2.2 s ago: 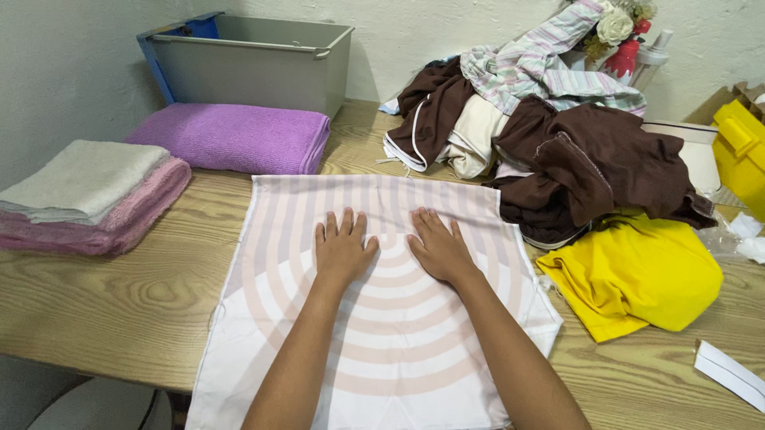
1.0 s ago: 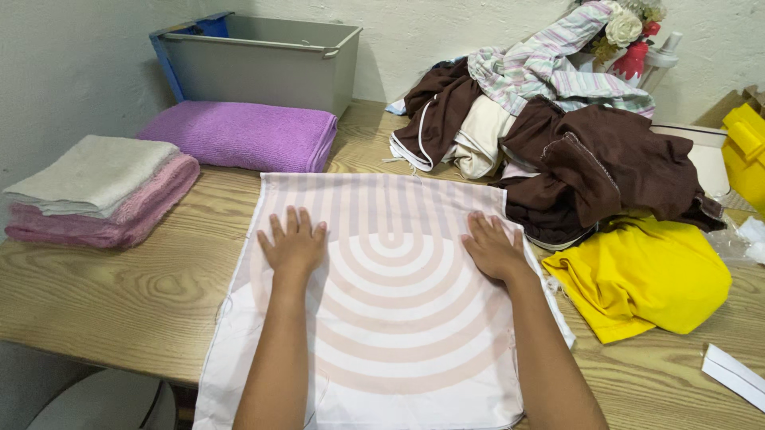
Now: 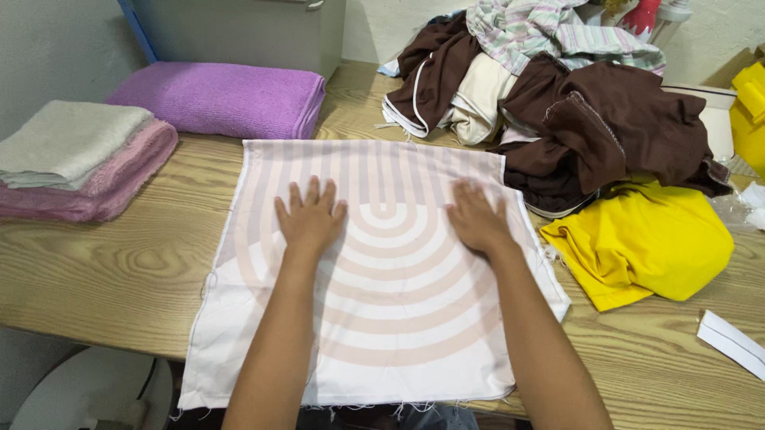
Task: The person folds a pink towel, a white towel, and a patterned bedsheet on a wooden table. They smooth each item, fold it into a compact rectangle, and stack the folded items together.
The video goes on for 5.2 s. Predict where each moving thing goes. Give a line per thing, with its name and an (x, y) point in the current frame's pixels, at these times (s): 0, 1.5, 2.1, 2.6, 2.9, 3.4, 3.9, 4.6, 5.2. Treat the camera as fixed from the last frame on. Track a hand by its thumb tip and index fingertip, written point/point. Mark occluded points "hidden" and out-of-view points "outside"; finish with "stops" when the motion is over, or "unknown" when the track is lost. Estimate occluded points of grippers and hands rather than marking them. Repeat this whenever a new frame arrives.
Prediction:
pink and white patterned pillowcase: (380, 265) (381, 259) (378, 260) (383, 260) (376, 262) (379, 260) (378, 262) (377, 253) (376, 234)
left hand: (343, 204)/(330, 180) (320, 217)/(314, 190) (336, 248)/(330, 222) (345, 261)/(343, 230) (294, 261)/(290, 229) (325, 266)/(314, 235) (317, 279)/(316, 243) (255, 265)/(257, 233) (262, 241)/(263, 212)
right hand: (449, 206)/(459, 180) (453, 216)/(466, 189) (411, 248)/(416, 219) (420, 269)/(430, 232) (476, 264)/(487, 229) (431, 266)/(441, 233) (419, 275)/(426, 239) (481, 259)/(484, 224) (474, 235)/(478, 203)

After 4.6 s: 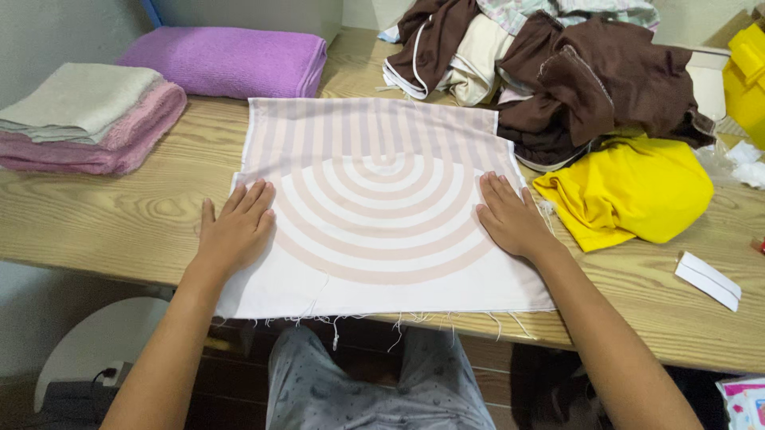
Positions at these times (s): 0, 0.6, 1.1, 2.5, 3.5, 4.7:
pink and white patterned pillowcase: (382, 205) (381, 188) (381, 189) (381, 188) (378, 186) (379, 195)
left hand: (268, 215)/(268, 187) (273, 194)/(272, 168) (304, 192)/(291, 167) (298, 210)/(282, 186) (272, 208)/(262, 181) (290, 232)/(285, 200)
right hand: (482, 210)/(485, 178) (475, 188)/(479, 159) (458, 186)/(454, 168) (468, 210)/(479, 179) (489, 199)/(503, 172) (492, 217)/(497, 189)

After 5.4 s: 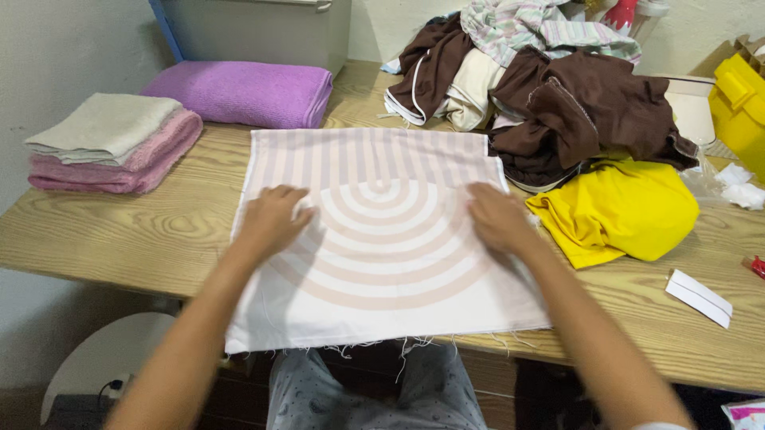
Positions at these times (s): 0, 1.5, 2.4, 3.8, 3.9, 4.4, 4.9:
pink and white patterned pillowcase: (382, 234) (386, 245) (388, 236) (385, 218) (385, 217) (384, 191) (384, 176)
left hand: (313, 213)/(308, 194) (303, 219)/(293, 204) (326, 164)/(315, 145) (277, 107)/(280, 108) (278, 109)/(282, 108) (271, 74)/(274, 72) (255, 40)/(258, 33)
right hand: (469, 202)/(468, 186) (469, 216)/(476, 188) (450, 163)/(456, 144) (468, 121)/(463, 114) (469, 122)/(463, 116) (476, 85)/(475, 85) (501, 56)/(500, 51)

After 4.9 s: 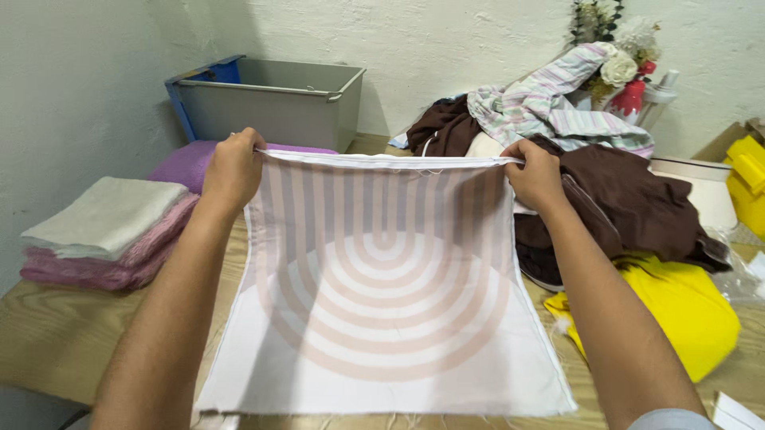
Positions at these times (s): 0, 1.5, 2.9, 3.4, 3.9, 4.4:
pink and white patterned pillowcase: (385, 284) (393, 347) (385, 348) (382, 336) (385, 332) (387, 329)
left hand: (256, 152)/(260, 145) (257, 387)/(251, 372) (240, 408)/(236, 394) (300, 351)/(282, 338) (391, 339)/(371, 297) (329, 316)/(316, 282)
right hand: (507, 162)/(506, 156) (551, 362)/(544, 350) (556, 405)/(556, 390) (478, 335)/(483, 324) (415, 333)/(435, 296) (466, 322)/(485, 288)

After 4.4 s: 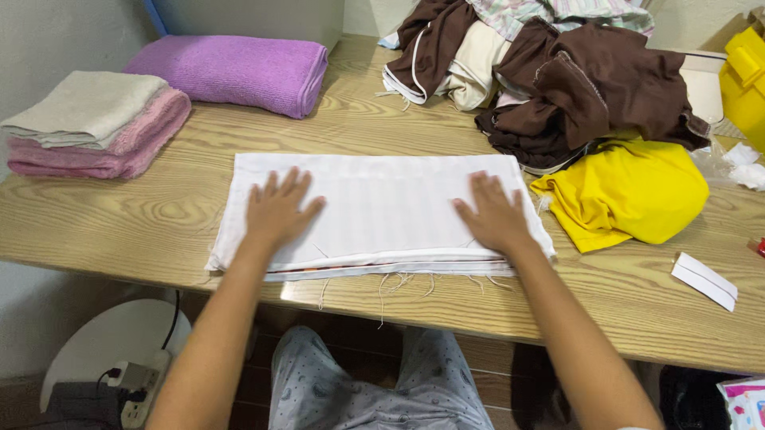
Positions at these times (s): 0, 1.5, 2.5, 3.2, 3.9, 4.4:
pink and white patterned pillowcase: (380, 214) (373, 202) (377, 202) (376, 202) stops
left hand: (323, 201)/(307, 172) (349, 227)/(339, 193) (296, 256)/(296, 241) (292, 259)/(287, 247) (377, 219)/(364, 191) (357, 216)/(336, 184)
right hand: (456, 203)/(475, 173) (459, 206)/(467, 178) (520, 218)/(524, 211) (508, 232)/(520, 222) (390, 216)/(396, 188) (440, 203)/(450, 174)

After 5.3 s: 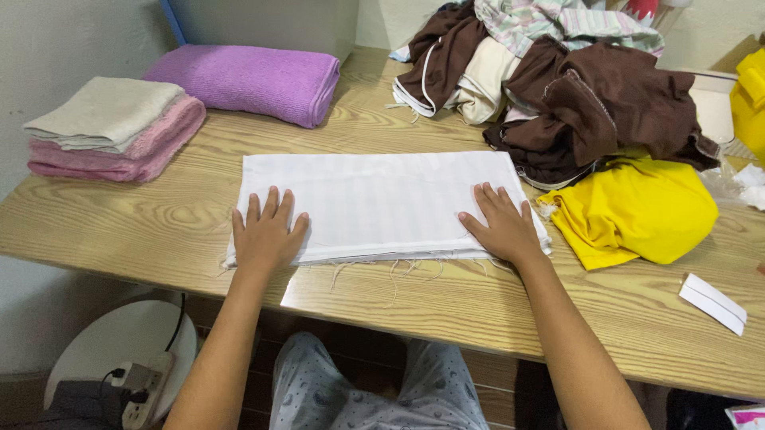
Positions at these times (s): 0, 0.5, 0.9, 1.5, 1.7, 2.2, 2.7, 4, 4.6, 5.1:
pink and white patterned pillowcase: (385, 207) (385, 218) (385, 221) (382, 228) (383, 222) (390, 209) stops
left hand: (304, 218)/(287, 192) (306, 230)/(287, 201) (305, 233)/(285, 203) (377, 214)/(359, 183) (377, 208)/(362, 180) (379, 189)/(361, 163) (339, 166)/(317, 147) (365, 172)/(355, 158) (331, 158)/(307, 154) (395, 201)/(388, 173)
right hand: (461, 218)/(478, 187) (464, 232)/(482, 199) (465, 236)/(484, 204) (388, 213)/(398, 183) (388, 206)/(402, 176) (409, 189)/(423, 162) (455, 179)/(475, 158) (445, 177)/(460, 156) (468, 176)/(488, 157) (404, 191)/(414, 164)

